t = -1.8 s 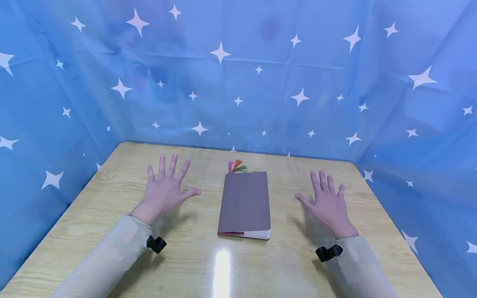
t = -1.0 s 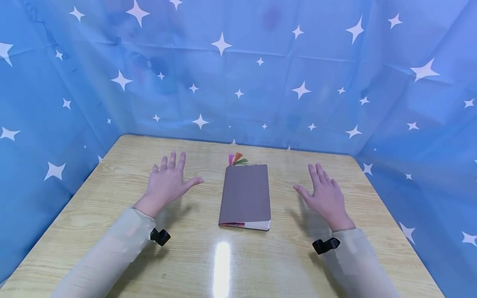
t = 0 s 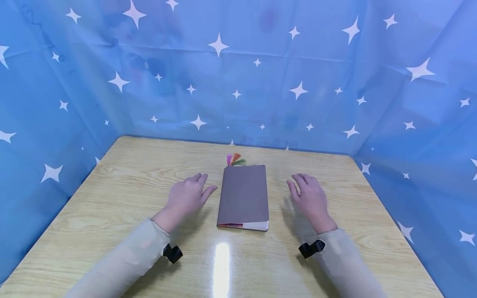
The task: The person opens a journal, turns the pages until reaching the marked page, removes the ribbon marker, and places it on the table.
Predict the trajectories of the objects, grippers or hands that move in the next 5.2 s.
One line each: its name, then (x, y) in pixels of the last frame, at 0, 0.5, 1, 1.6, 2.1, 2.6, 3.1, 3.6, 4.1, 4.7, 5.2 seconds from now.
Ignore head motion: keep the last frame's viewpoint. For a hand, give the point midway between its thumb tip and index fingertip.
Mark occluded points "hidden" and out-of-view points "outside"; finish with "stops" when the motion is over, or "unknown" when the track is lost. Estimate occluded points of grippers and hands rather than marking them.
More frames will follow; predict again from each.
brown journal with white pages: (244, 196) (244, 196) (244, 196) (246, 197) (245, 196) (244, 196) (241, 197) (232, 196) (227, 195) stops
left hand: (216, 182) (230, 195) (243, 209) (247, 216) (245, 218) (242, 205) (231, 195) (216, 192) (207, 200) (203, 204) (204, 206)
right hand: (296, 180) (287, 185) (278, 190) (271, 194) (271, 190) (268, 197) (265, 202) (264, 204) (264, 206) (263, 214) (263, 216)

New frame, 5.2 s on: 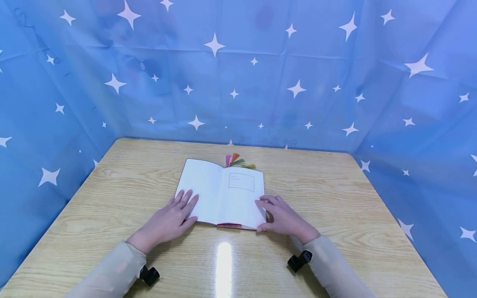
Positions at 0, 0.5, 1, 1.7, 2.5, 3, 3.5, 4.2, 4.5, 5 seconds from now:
right hand: (262, 216) (260, 214) (260, 213) (258, 208) (256, 206) (254, 205) (255, 203) (257, 204) (258, 209) (258, 215)

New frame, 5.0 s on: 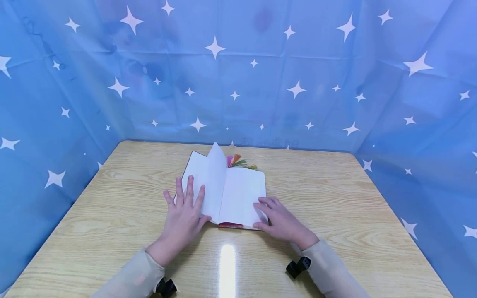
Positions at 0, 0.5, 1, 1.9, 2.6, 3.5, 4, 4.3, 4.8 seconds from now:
right hand: (259, 215) (259, 217) (259, 219) (257, 215) (253, 210) (250, 207) (252, 206) stops

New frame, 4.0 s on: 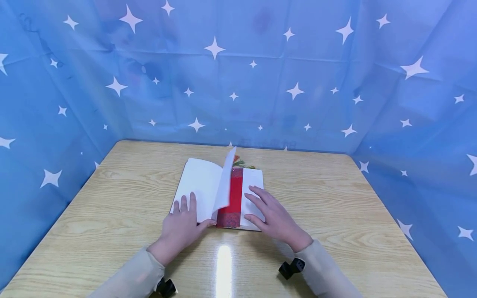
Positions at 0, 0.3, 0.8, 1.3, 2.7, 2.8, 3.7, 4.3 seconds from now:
left hand: (208, 208) (206, 205) (198, 199) (195, 199) (203, 210) (202, 210) (205, 214) unknown
right hand: (251, 207) (252, 207) (254, 209) (253, 209) (253, 203) (253, 200) (252, 187) (247, 192)

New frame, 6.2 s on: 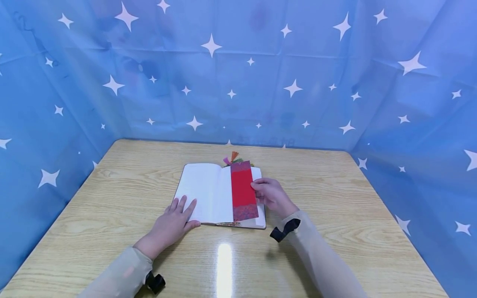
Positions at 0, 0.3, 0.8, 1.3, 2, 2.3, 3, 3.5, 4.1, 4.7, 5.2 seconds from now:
red bookmark with pink tassel: (243, 191) (248, 190) (258, 190) (265, 191) (274, 192) (279, 193) (282, 200) (282, 202) (282, 203) (282, 194) (282, 194)
right hand: (257, 184) (262, 184) (272, 184) (280, 186) (289, 188) (294, 189) (297, 195) (298, 196) (293, 193) (271, 204) (261, 214)

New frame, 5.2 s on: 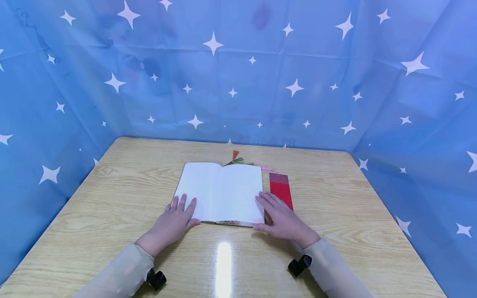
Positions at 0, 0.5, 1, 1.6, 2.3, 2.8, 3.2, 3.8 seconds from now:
right hand: (261, 213) (261, 213) (260, 215) (255, 212) (253, 210) (256, 210) (256, 209) (249, 205)

